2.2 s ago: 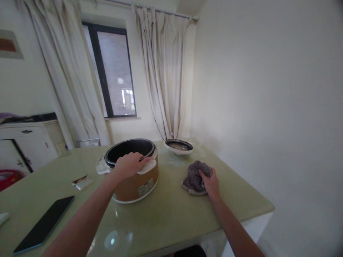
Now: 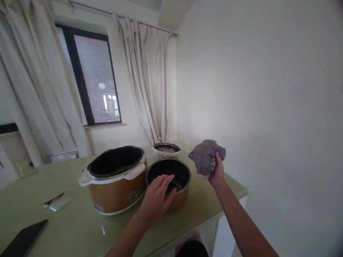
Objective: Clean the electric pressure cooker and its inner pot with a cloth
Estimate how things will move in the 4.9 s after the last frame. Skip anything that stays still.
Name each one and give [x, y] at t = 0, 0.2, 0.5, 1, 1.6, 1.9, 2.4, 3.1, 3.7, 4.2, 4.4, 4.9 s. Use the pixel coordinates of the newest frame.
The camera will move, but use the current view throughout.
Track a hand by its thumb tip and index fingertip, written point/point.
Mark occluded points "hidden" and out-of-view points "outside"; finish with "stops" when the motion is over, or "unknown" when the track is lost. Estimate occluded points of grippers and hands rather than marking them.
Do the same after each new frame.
gray-purple patterned cloth: [206, 156] [180, 160] [167, 166] [163, 163] [173, 154] [182, 176] [173, 183] [175, 184] [187, 197] [186, 179] [167, 169] [183, 193]
copper-colored inner pot with black lining: [169, 183] [169, 183] [169, 183] [169, 183] [169, 183] [167, 187] [171, 194] [173, 196] [178, 192] [177, 190] [178, 192] [175, 192]
left hand: [175, 188]/[175, 177] [185, 172]/[169, 150] [162, 154]/[162, 152] [157, 143]/[161, 144] [161, 137]/[165, 139] [171, 188]/[171, 184] [180, 212]/[168, 215] [179, 213]/[167, 216] [182, 206]/[172, 207] [185, 201]/[174, 202] stops

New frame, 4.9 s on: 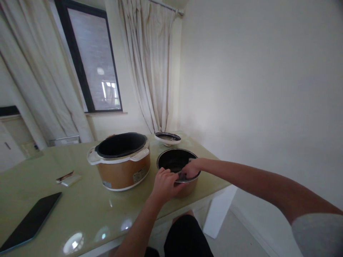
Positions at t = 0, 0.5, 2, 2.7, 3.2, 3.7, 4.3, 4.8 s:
gray-purple patterned cloth: [184, 175] hidden [184, 172] hidden hidden [178, 158] [180, 178] [183, 170]
left hand: [185, 181]/[176, 184] [187, 180]/[179, 178] [179, 179]/[166, 177] [184, 185]/[171, 185] [185, 178]/[173, 170] [186, 185]/[175, 184] [187, 184]/[176, 180] [184, 180]/[173, 158]

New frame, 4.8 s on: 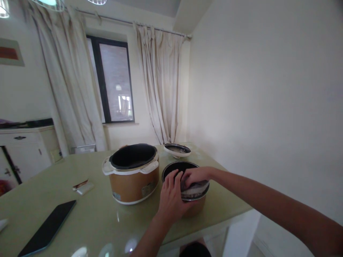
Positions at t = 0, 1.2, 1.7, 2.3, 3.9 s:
gray-purple patterned cloth: [194, 188] [191, 178] [193, 178] [194, 177] [186, 181]
copper-colored inner pot with black lining: [185, 189] [189, 196] stops
left hand: [195, 199]/[183, 173] [172, 176]/[178, 164] [183, 164]/[189, 170] [189, 153]/[199, 145] [201, 232]/[188, 216]
right hand: [183, 189]/[181, 189] [207, 179]/[190, 160] [211, 160]/[200, 154] [199, 165]/[192, 160] [188, 179]/[186, 172]

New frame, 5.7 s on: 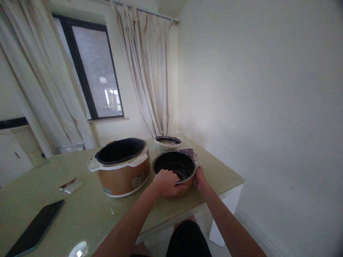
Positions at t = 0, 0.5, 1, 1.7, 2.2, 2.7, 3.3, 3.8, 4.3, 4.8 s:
gray-purple patterned cloth: [192, 158] [194, 164] [196, 170] [184, 188] [186, 185] [165, 194] [160, 195] [165, 198] stops
copper-colored inner pot with black lining: [174, 173] [171, 170] [172, 171] [173, 168] [170, 168] [170, 167] [169, 168] [175, 171] stops
left hand: [185, 186]/[175, 184] [187, 177]/[174, 181] [186, 171]/[175, 181] [194, 169]/[181, 173] [176, 191]/[178, 185] [156, 190]/[153, 176] [156, 193]/[147, 184] [166, 195]/[155, 182] [161, 190]/[154, 176] [153, 199]/[149, 179]

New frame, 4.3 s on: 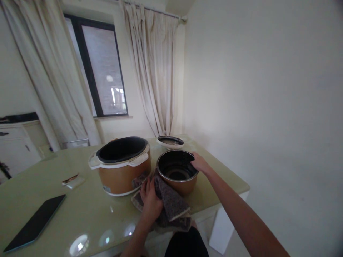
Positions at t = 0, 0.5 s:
left hand: [161, 192]/[155, 177] [152, 201]/[149, 180]

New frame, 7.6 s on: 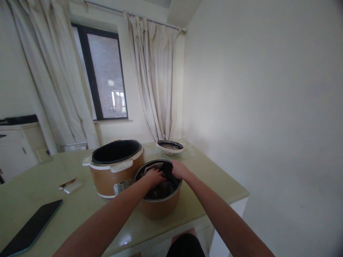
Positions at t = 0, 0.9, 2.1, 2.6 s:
gray-purple patterned cloth: [157, 182] [159, 189] [148, 173] [159, 169]
left hand: [160, 183]/[165, 183] [165, 194]/[163, 195] [161, 185]/[160, 179] [163, 176]/[164, 177]

